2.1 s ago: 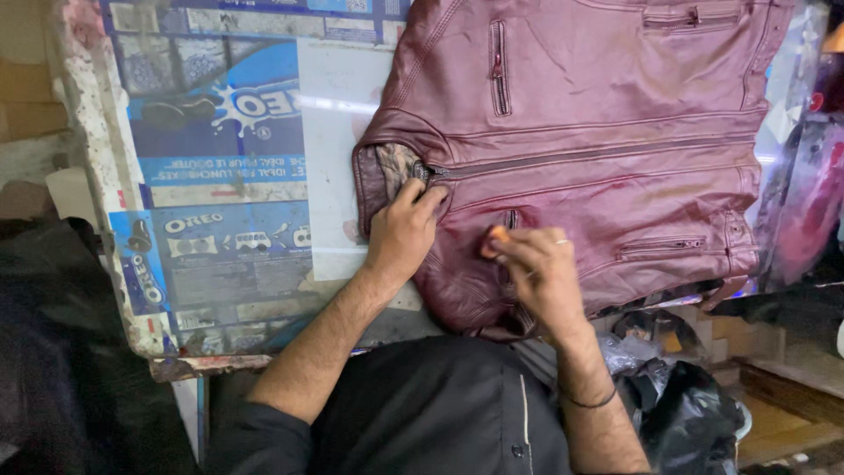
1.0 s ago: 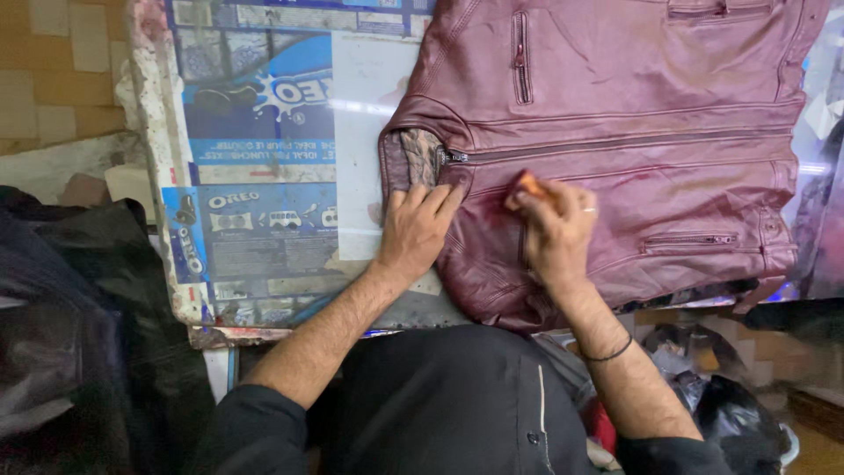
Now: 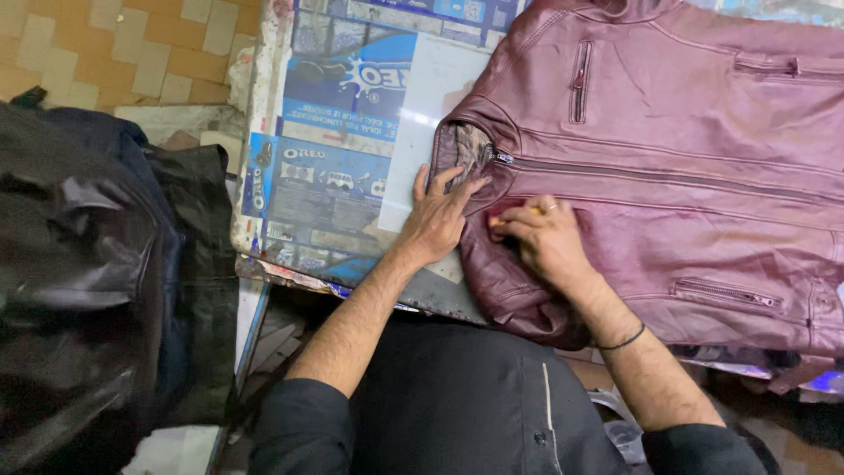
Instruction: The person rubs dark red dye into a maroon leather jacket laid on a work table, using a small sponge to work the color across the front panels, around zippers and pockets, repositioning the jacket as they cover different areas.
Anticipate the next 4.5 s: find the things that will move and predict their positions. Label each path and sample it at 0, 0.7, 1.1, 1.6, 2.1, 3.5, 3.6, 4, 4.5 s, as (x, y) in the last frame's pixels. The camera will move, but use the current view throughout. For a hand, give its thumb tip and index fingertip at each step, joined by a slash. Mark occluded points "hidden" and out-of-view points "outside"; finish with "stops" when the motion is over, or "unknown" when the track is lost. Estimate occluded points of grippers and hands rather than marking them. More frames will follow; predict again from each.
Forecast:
maroon leather jacket: (649, 182) (625, 166) (622, 158) stops
small dye-stained orange sponge: (497, 224) (483, 189) (500, 178) (463, 199) (461, 213) (468, 231) (473, 250) (526, 230) (497, 271)
left hand: (459, 213)/(484, 176) (445, 191)/(460, 145) (452, 213)/(453, 176) (442, 235)/(434, 190) (443, 234)/(433, 191) (463, 279)/(435, 226) (463, 278)/(435, 226) (483, 286)/(444, 257) (478, 294)/(450, 251)
right hand: (519, 239)/(496, 225) (479, 202)/(477, 195) (504, 203)/(497, 187) (481, 219)/(461, 205) (484, 227)/(464, 212) (494, 250)/(476, 245) (498, 260)/(477, 253) (548, 249)/(525, 235) (522, 278)/(502, 272)

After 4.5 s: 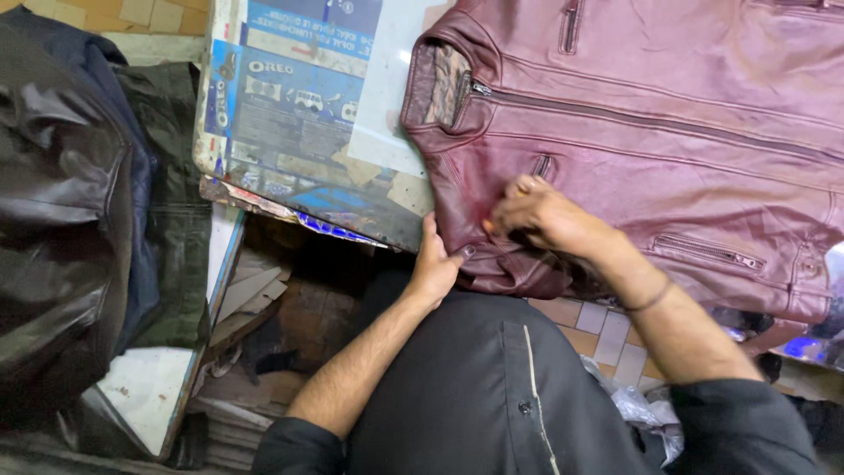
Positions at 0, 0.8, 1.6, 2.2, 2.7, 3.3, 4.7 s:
maroon leather jacket: (633, 121) (644, 121) (655, 148) (664, 143) (665, 142) (675, 141) (675, 145)
small dye-stained orange sponge: (491, 227) (561, 187) (555, 251) (602, 238) (556, 202) (511, 230) (510, 188)
left hand: (471, 252)/(446, 206) (483, 247)/(441, 212) (484, 280)/(453, 241) (488, 259)/(465, 278) (482, 262)/(460, 277) (484, 259)/(472, 277) (486, 263)/(476, 277)
right hand: (516, 236)/(496, 228) (573, 216)/(553, 196) (572, 272)/(554, 257) (581, 266)/(572, 245) (564, 224)/(546, 201) (551, 234)/(527, 217) (525, 216)/(504, 200)

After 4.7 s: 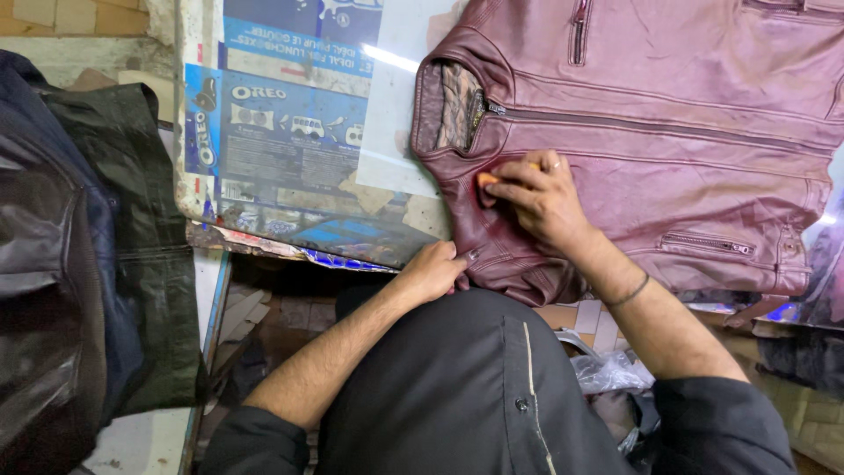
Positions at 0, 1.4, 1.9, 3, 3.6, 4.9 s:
maroon leather jacket: (638, 129) (627, 134) (637, 132) (606, 136) (611, 135) (614, 123)
small dye-stained orange sponge: (488, 185) (462, 184) (602, 163) (709, 178) (593, 190) (538, 167)
left hand: (467, 259)/(458, 274) (453, 247)/(432, 187) (453, 208)/(433, 162) (453, 147)/(440, 136) (450, 143)/(439, 131) (445, 127)/(434, 115)
right hand: (505, 212)/(484, 198) (476, 193)/(467, 179) (575, 171)/(582, 156) (687, 192)/(688, 171) (581, 216)/(570, 205) (543, 196)/(531, 176)

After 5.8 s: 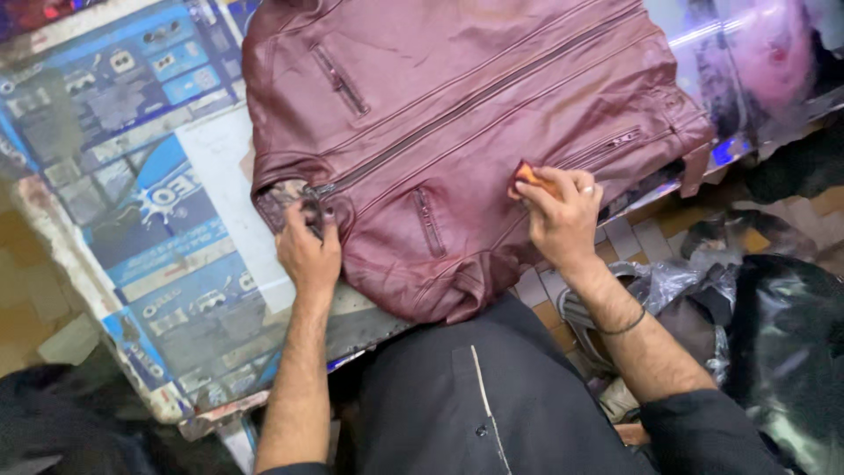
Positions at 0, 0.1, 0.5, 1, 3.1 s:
maroon leather jacket: (455, 112) (453, 114) (444, 131) (403, 153) hidden
small dye-stained orange sponge: (526, 178) (513, 212) (538, 201) (549, 177) (609, 138)
left hand: (330, 213)/(305, 200) (328, 210)/(295, 194) (371, 158)/(359, 130) (343, 129)/(321, 99) unknown
right hand: (523, 210)/(510, 199) (540, 218)/(524, 205) (559, 208)/(545, 199) (555, 194)/(542, 183) (597, 156)/(619, 126)

